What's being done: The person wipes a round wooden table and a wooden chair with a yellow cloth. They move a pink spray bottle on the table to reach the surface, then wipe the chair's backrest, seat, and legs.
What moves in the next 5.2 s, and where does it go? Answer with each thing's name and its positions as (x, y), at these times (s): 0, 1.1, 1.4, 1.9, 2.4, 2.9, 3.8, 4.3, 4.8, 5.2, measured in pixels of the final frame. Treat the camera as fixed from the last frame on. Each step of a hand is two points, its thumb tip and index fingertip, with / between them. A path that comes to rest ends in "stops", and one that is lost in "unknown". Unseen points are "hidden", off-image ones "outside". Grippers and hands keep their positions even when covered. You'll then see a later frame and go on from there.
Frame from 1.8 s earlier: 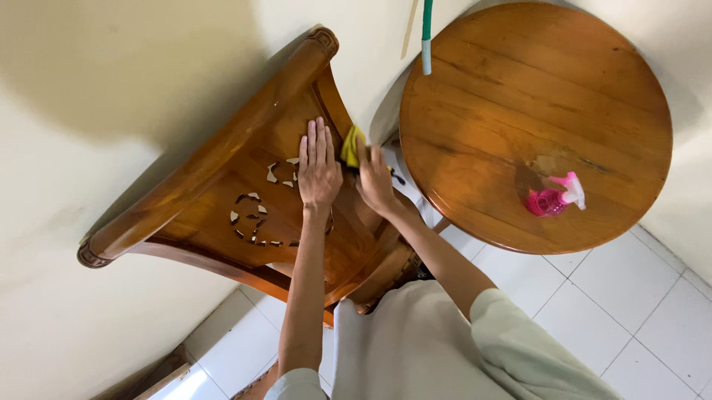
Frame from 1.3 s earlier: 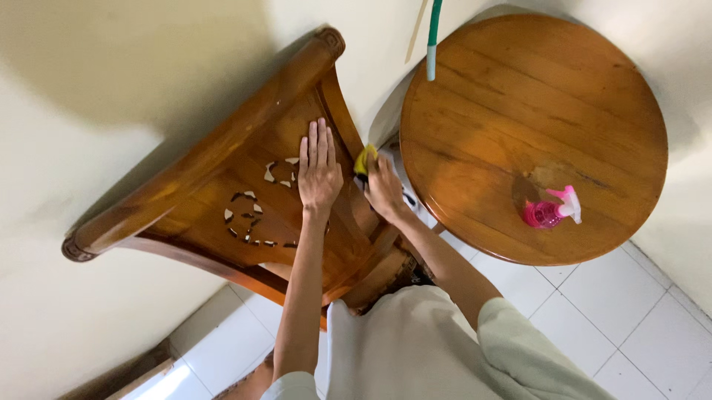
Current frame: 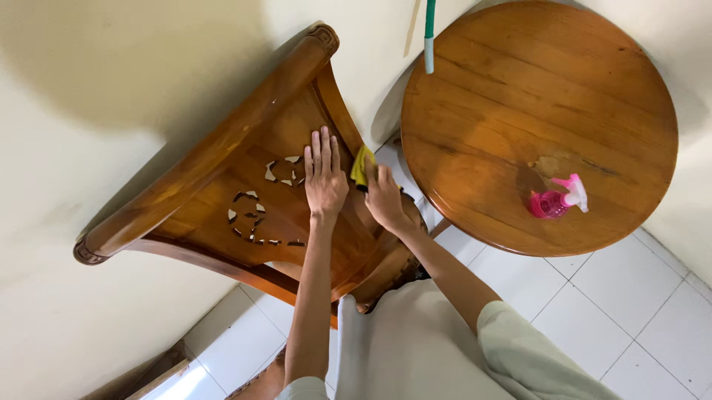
yellow cloth with black trim: (362, 168) (376, 188) (358, 155) (374, 187) (364, 177) (371, 169) (363, 164) (375, 177) (377, 190) (360, 167)
right hand: (371, 189)/(369, 158) (377, 202)/(385, 176) (361, 181)/(365, 147) (373, 201)/(383, 175) (367, 202)/(372, 169) (370, 189)/(379, 161) (369, 186)/(373, 152) (371, 190)/(380, 169) (383, 214)/(387, 180) (367, 187)/(370, 158)

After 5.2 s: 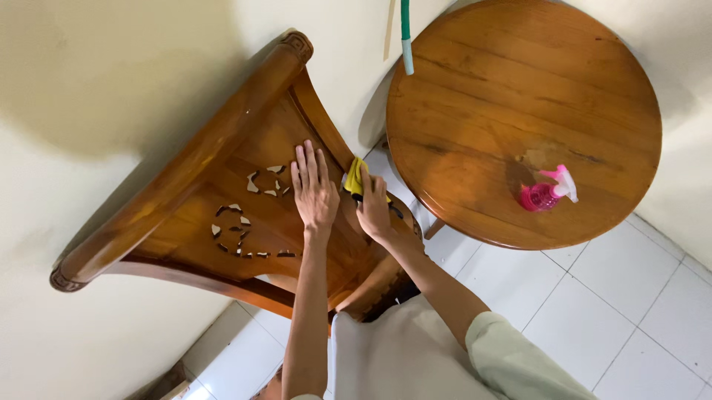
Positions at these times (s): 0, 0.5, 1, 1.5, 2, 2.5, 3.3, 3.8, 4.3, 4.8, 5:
yellow cloth with black trim: (355, 178) (357, 182) (363, 200) (345, 184) (348, 275) (373, 370) outside (351, 390) (299, 316) (239, 314) (198, 318)
left hand: (321, 181)/(316, 150) (322, 185)/(312, 158) (321, 193)/(310, 164) (322, 201)/(311, 176) (339, 299)/(324, 286) (374, 393)/(358, 388) outside outside (197, 327)/(183, 311) (124, 309)/(108, 286) (98, 304)/(80, 281)
right hand: (363, 197)/(364, 168) (364, 200)/(366, 169) (376, 219)/(368, 188) (358, 202)/(349, 169) (361, 260)/(346, 246) (372, 360)/(364, 350) outside (351, 390)/(347, 360) (311, 308)/(306, 289) (253, 313)/(252, 288) (199, 321)/(219, 285)

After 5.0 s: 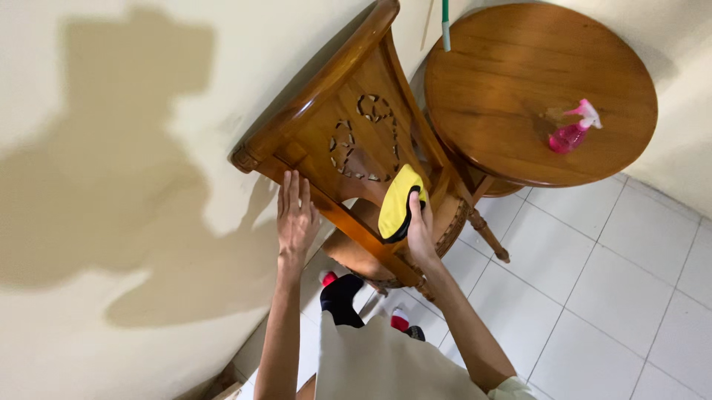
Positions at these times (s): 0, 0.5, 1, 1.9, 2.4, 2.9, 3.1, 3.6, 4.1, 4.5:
yellow cloth with black trim: (400, 203) (319, 179) (295, 197) (294, 197) (293, 195) (295, 193) (294, 195) (285, 201) (296, 207) (279, 188)
left hand: (310, 203)/(303, 178) (267, 202)/(273, 179) (260, 205)/(268, 185) (263, 206)/(265, 183) (263, 208)/(262, 183) (266, 207)/(265, 181) (267, 207)/(265, 180) (261, 213)/(265, 183) (253, 213)/(258, 189) (254, 211)/(259, 185)
right hand: (417, 192)/(409, 181) (306, 192)/(331, 172) (292, 214)/(297, 187) (298, 212)/(295, 183) (292, 207)/(289, 180) (292, 207)/(296, 177) (280, 203)/(285, 179) (260, 203)/(287, 184) (286, 212)/(293, 189) (257, 186)/(284, 171)

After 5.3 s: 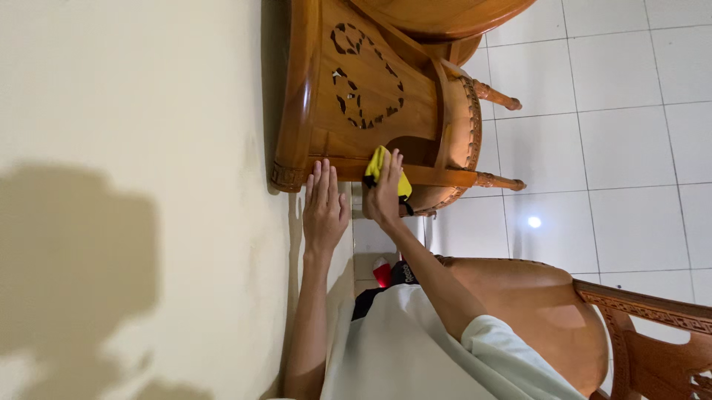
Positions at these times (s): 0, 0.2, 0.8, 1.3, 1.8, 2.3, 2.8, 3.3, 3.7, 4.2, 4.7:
yellow cloth with black trim: (386, 173) (358, 163) (378, 178) (345, 166) (353, 163) (366, 174) (362, 168) (370, 181) (385, 178) (371, 183) (389, 185)
left hand: (341, 192)/(331, 167) (344, 191)/(332, 165) (344, 194)/(336, 166) (334, 214)/(328, 189) (328, 218)/(325, 189) (343, 208)/(337, 182) (349, 205)/(338, 178) (353, 199)/(342, 174) (357, 196)/(342, 172) (351, 197)/(339, 173) (353, 204)/(340, 178)
right hand: (376, 182)/(388, 151) (337, 180)/(349, 144) (350, 192)/(381, 163) (317, 179)/(333, 146) (335, 175)/(351, 142) (355, 184)/(357, 156) (335, 175)/(370, 145) (352, 196)/(357, 167) (373, 191)/(395, 157) (349, 197)/(360, 167) (376, 194)/(396, 161)

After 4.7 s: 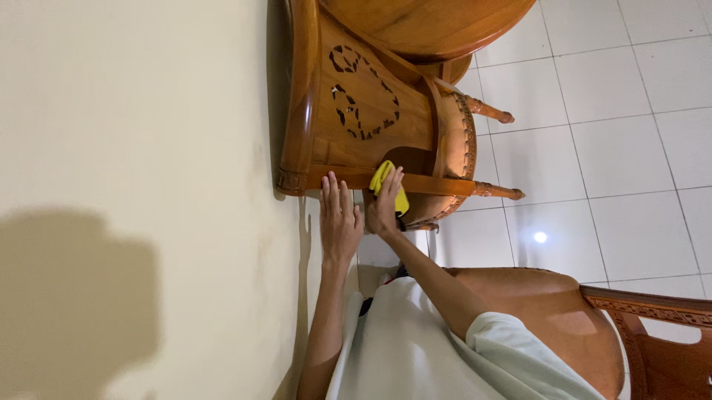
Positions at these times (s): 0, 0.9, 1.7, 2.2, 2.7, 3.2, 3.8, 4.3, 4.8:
yellow cloth with black trim: (388, 188) (400, 197) (399, 196) (387, 190) (401, 191) (398, 188) (408, 187) (390, 178) (406, 187)
left hand: (355, 206)/(341, 182) (354, 206)/(349, 182) (362, 204)/(353, 181) (364, 201)/(355, 180) (365, 204)/(358, 178) (369, 201)/(358, 176) (370, 199)/(364, 171) (369, 197)/(361, 172) (368, 203)/(362, 175)
right hand: (376, 197)/(394, 165) (390, 211)/(401, 176) (396, 216)/(393, 180) (372, 204)/(387, 168) (396, 206)/(395, 176) (387, 205)/(401, 168) (402, 204)/(404, 171) (373, 191)/(386, 155) (393, 201)/(399, 169)

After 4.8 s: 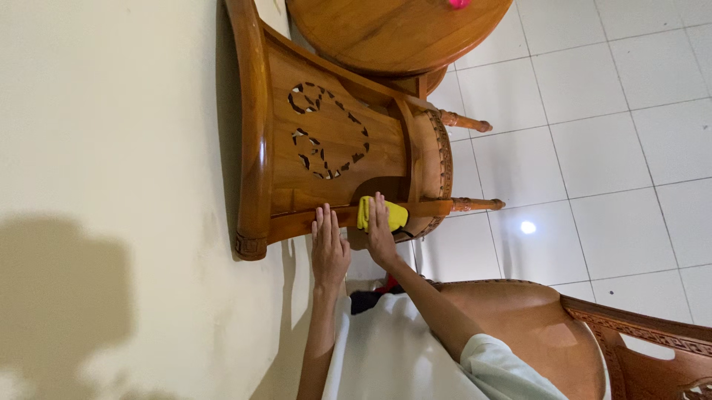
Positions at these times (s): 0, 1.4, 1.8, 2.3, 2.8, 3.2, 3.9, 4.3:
yellow cloth with black trim: (379, 214) (376, 215) (404, 205) (402, 204) (391, 198) (372, 214) (353, 216) (381, 217)
left hand: (340, 235)/(332, 210) (348, 223)/(341, 199) (356, 219)/(353, 194) (372, 211)/(368, 187) (367, 215)/(366, 190) (351, 221)/(346, 197) (332, 248)/(329, 224) (329, 250)/(324, 226)
right hand: (368, 228)/(371, 198) (350, 223)/(382, 196) (393, 211)/(417, 186) (392, 217)/(412, 185) (381, 209)/(397, 178) (352, 225)/(367, 195) (333, 224)/(353, 194) (367, 230)/(380, 198)

